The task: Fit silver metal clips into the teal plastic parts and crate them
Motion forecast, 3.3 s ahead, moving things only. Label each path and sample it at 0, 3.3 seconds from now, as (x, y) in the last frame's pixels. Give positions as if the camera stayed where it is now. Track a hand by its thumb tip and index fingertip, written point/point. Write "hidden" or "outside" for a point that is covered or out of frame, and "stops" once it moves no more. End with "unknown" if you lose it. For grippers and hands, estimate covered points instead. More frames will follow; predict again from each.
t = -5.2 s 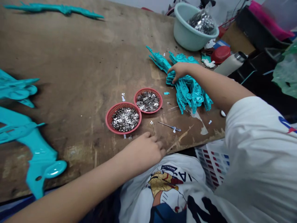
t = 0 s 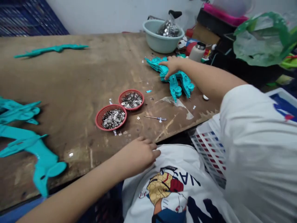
stack of teal plastic parts: (173, 77) (267, 155)
left hand: (152, 160)/(154, 157) (152, 166)/(157, 166)
right hand: (164, 82)/(161, 65) (195, 65)/(192, 45)

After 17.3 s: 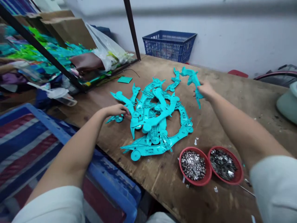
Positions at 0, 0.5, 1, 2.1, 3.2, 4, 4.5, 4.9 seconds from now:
long curved teal plastic part: (194, 78) (229, 102) (249, 180) (216, 192) (205, 194) (201, 189) (200, 187) (202, 188)
left hand: (128, 115)/(128, 116) (131, 112)/(126, 111) (218, 212)/(204, 145) (204, 208)/(213, 212) (198, 163)/(188, 154) (209, 170)/(204, 158) (223, 187)/(207, 167) (218, 186)/(212, 173)
right hand: (198, 90)/(194, 86) (239, 115)/(231, 105) outside (225, 161)/(215, 155) (237, 210)/(229, 209) (230, 202)/(227, 201) (229, 202)/(225, 201) (231, 203)/(229, 204)

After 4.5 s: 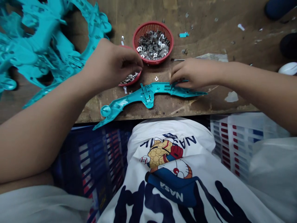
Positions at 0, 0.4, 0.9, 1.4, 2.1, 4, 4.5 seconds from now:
long curved teal plastic part: (148, 92) (148, 92) (148, 92) (148, 92) (148, 93) (157, 95) (158, 94)
left hand: (142, 67)/(138, 67) (142, 72)/(144, 69) (147, 78)/(153, 76) (148, 77)/(153, 80) (148, 62)/(145, 70) (158, 99)/(165, 89) (159, 99)/(167, 87)
right hand: (172, 86)/(171, 88) (171, 83)/(172, 87) (167, 88)/(170, 86) (171, 86)/(170, 86) (162, 85)/(157, 84) (166, 88)/(165, 94) (167, 90)/(163, 91)

